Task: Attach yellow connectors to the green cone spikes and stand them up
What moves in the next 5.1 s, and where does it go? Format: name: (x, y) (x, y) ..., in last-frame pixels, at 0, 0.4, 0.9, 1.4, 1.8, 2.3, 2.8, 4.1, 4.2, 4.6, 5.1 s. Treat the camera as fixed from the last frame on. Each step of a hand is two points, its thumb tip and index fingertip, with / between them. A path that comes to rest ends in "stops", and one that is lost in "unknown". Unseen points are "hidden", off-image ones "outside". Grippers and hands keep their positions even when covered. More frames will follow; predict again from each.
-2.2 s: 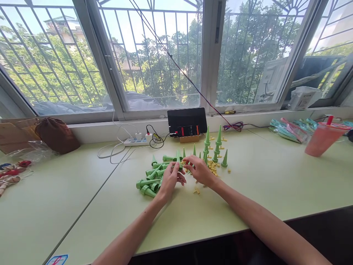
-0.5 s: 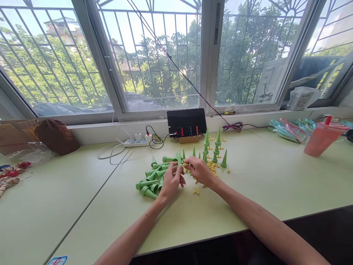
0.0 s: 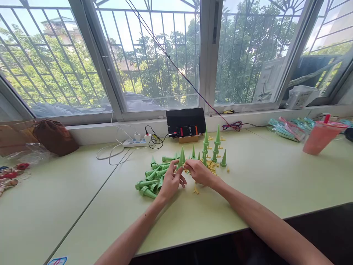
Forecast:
right hand: (186, 165)/(189, 171) (185, 164)/(187, 172) (184, 166)/(182, 165) (186, 163)/(190, 170) (186, 162)/(190, 170) (184, 164)/(183, 165) (184, 164)/(187, 169) (185, 165)/(189, 173) stops

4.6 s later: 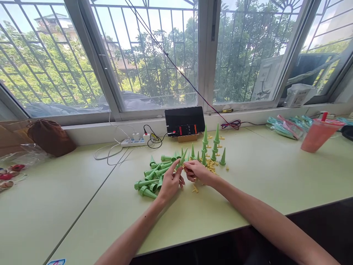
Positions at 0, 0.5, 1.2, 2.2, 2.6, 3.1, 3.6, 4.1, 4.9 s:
green cone spike: (182, 160) (182, 159) (182, 160) (182, 160) (182, 161) (183, 160) (183, 160) (185, 157) (187, 154)
left hand: (184, 167)/(181, 160) (183, 167)/(183, 161) (183, 166)/(184, 173) (185, 167)/(187, 165) (185, 167)/(187, 170) (186, 168)/(183, 161) (187, 167)/(186, 160) (186, 163)/(188, 162) (184, 161)/(188, 157)

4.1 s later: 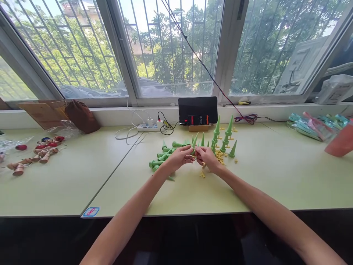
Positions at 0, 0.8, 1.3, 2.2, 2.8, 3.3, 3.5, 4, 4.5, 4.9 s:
green cone spike: (194, 144) (196, 142) (194, 144) (192, 148) (191, 147) (188, 153) (189, 159) (188, 164) stops
left hand: (195, 149)/(197, 149) (193, 147)/(197, 145) (194, 144)/(195, 149) (192, 145)/(191, 154) (194, 146)/(192, 153) (191, 147)/(186, 156) (190, 150)/(186, 157) (188, 155)/(189, 153) (190, 148)/(191, 151) (191, 148)/(191, 152)

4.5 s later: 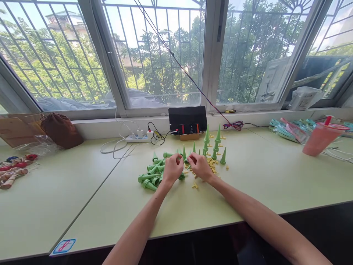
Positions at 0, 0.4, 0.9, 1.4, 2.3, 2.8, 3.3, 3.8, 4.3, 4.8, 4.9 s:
left hand: (183, 158)/(183, 161) (183, 159)/(184, 162) (186, 159)/(186, 163) (197, 171)/(198, 173) (201, 187)/(197, 176) (199, 184)/(196, 173) (199, 173)/(194, 171) (199, 170)/(194, 172) (199, 169)/(194, 172) stops
right hand: (188, 158)/(189, 163) (191, 163)/(192, 167) (190, 155)/(196, 163) (196, 149)/(196, 159) (213, 164)/(215, 165) (217, 172)/(217, 171) (218, 175)/(216, 171) (216, 175)/(212, 172) (218, 175)/(216, 173) stops

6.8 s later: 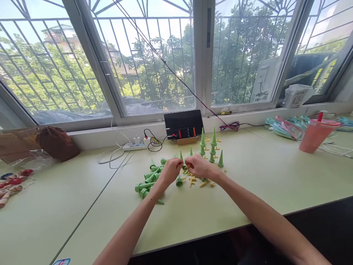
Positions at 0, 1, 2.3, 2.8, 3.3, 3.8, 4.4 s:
green cone spike: (179, 180) (179, 180) (179, 180) (179, 178) (179, 175) (177, 171) (173, 163)
left hand: (182, 163)/(184, 166) (180, 169)/(182, 172) (182, 171)/(181, 177) (185, 175)/(182, 182) (183, 173)/(184, 176) (181, 170)/(184, 167) (177, 166)/(179, 162)
right hand: (191, 167)/(189, 169) (184, 170)/(185, 173) (186, 162)/(184, 165) (185, 163)/(184, 166) (185, 163)/(183, 166) (186, 161)/(184, 163) (187, 161)/(185, 163)

